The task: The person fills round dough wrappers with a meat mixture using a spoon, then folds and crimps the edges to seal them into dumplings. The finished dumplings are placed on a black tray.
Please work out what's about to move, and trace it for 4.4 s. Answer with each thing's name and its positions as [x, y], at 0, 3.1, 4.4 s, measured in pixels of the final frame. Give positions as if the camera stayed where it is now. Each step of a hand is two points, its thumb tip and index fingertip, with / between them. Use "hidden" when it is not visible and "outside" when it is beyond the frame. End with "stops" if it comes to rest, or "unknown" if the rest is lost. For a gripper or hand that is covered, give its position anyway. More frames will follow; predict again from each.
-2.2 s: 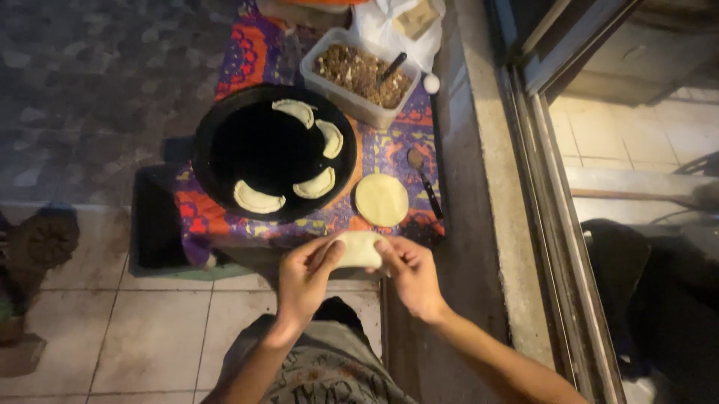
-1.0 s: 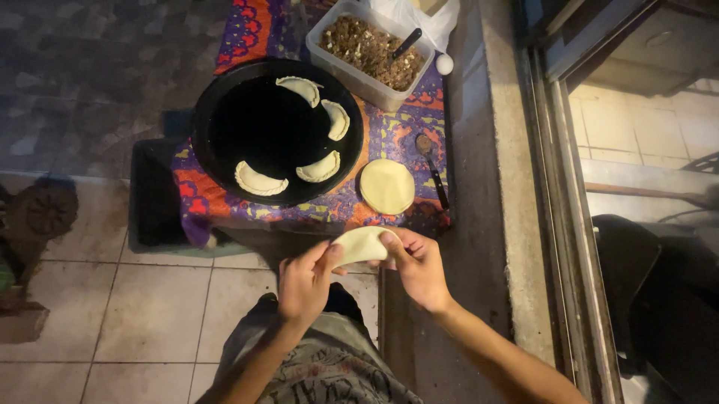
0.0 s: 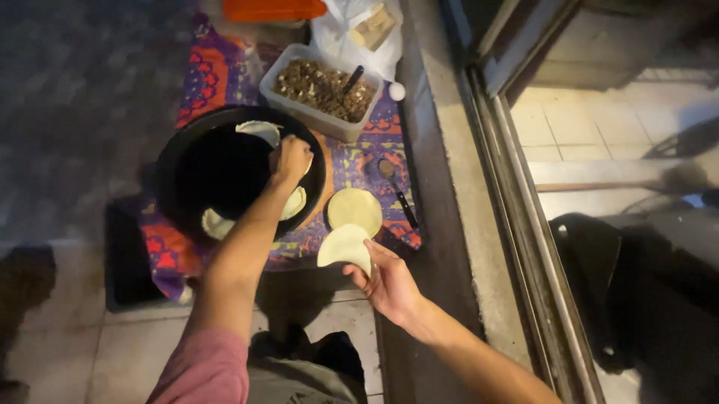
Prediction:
folded dough dumpling: [347, 246] [415, 271] [325, 272]
left hand: [310, 155]/[308, 147] [241, 138]/[240, 126] [306, 274]/[309, 265]
right hand: [364, 244]/[351, 243] [421, 267]/[406, 274] [345, 262]/[340, 257]

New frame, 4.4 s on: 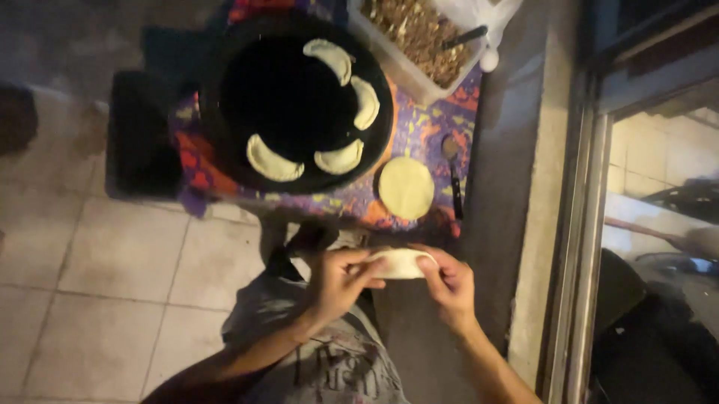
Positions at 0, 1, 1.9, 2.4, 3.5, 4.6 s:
folded dough dumpling: [399, 264] [431, 241] [423, 243] [422, 246] [414, 255] [413, 257]
crimped crescent dumpling: [271, 162] [271, 162] [271, 162] [271, 162] [284, 181] [280, 175]
left hand: [384, 264]/[384, 251] [356, 136]/[357, 131] [364, 140]/[353, 126] [254, 139]/[256, 134] [304, 186]/[305, 183] [302, 181]/[303, 176]
right hand: [421, 259]/[413, 249] [455, 241]/[440, 232] [446, 243]/[432, 236] [444, 245]/[431, 238] [435, 251]/[422, 243] [430, 252]/[417, 246]

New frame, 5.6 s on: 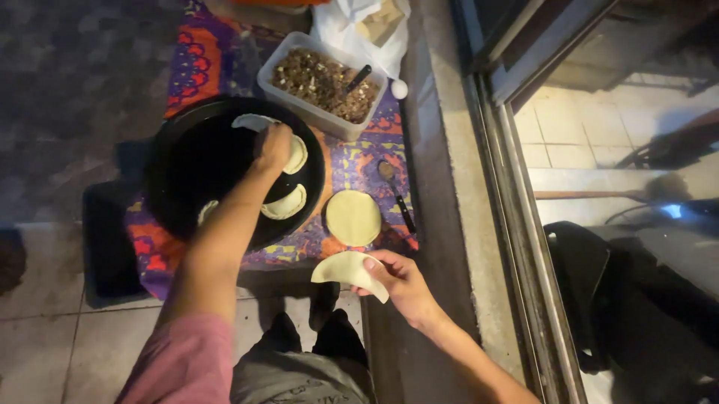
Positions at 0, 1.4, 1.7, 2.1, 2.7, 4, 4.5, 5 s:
folded dough dumpling: [351, 270] [349, 282] [336, 297] [323, 297] [338, 280] [305, 276] [305, 274] [301, 279]
left hand: [285, 131]/[285, 135] [345, 284]/[340, 268] [325, 292]/[325, 283] [302, 292]/[304, 283] [305, 283]/[307, 272] [320, 291]/[314, 276] [321, 280]/[318, 276] [321, 289]/[311, 272]
right hand: [363, 260]/[354, 260] [361, 268]/[358, 266] [347, 289]/[343, 278] [344, 300]/[338, 285] [359, 278]/[349, 269] [338, 305]/[356, 289] [333, 319]/[322, 318] [329, 307]/[324, 304]

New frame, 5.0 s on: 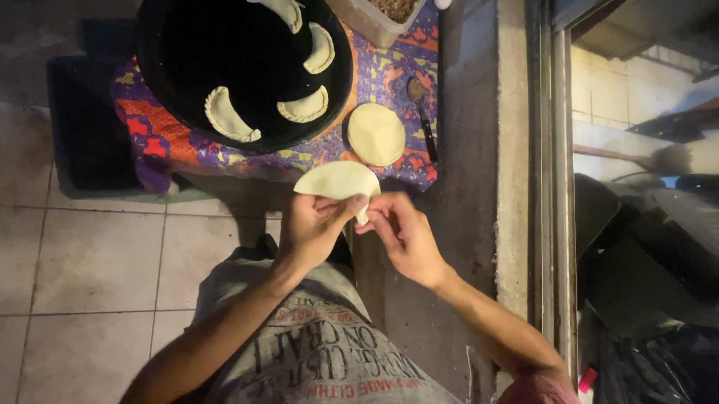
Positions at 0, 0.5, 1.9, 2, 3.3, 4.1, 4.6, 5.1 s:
folded dough dumpling: [340, 183] [333, 181] [339, 196] [335, 194] [337, 213] [344, 208] [344, 215] [348, 214]
left hand: [365, 194]/[347, 179] [350, 186]/[340, 192] [357, 210]/[342, 189] [357, 205]/[344, 187] [360, 231]/[348, 212] [354, 221]/[339, 216] [350, 213]/[351, 218] [359, 227]/[342, 226]
right hand: [368, 216]/[363, 212] [365, 226]/[357, 220] [368, 218]/[378, 200] [366, 224]/[370, 208] [366, 226]/[367, 216] [368, 226]/[364, 221] [370, 233]/[360, 232] [369, 220]/[382, 200]

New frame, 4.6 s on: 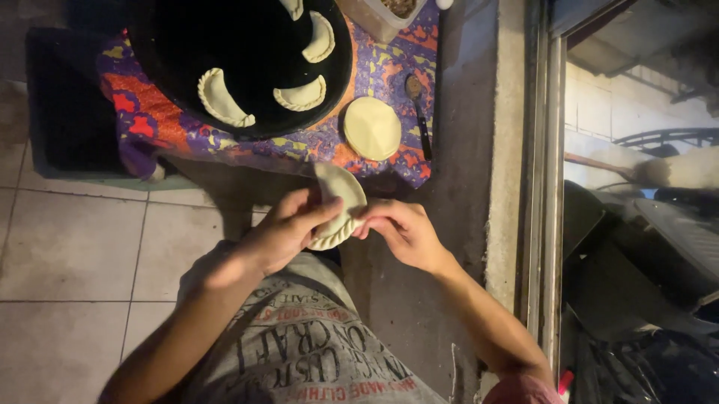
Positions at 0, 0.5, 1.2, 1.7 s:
folded dough dumpling: [340, 203] [344, 202] [343, 211] [344, 225]
left hand: [346, 202]/[346, 208] [355, 216]/[337, 215] [354, 224]/[335, 227] [347, 228]/[338, 235]
right hand: [366, 222]/[356, 221] [365, 210]/[379, 191] [363, 214]/[371, 205] [375, 227]/[364, 227]

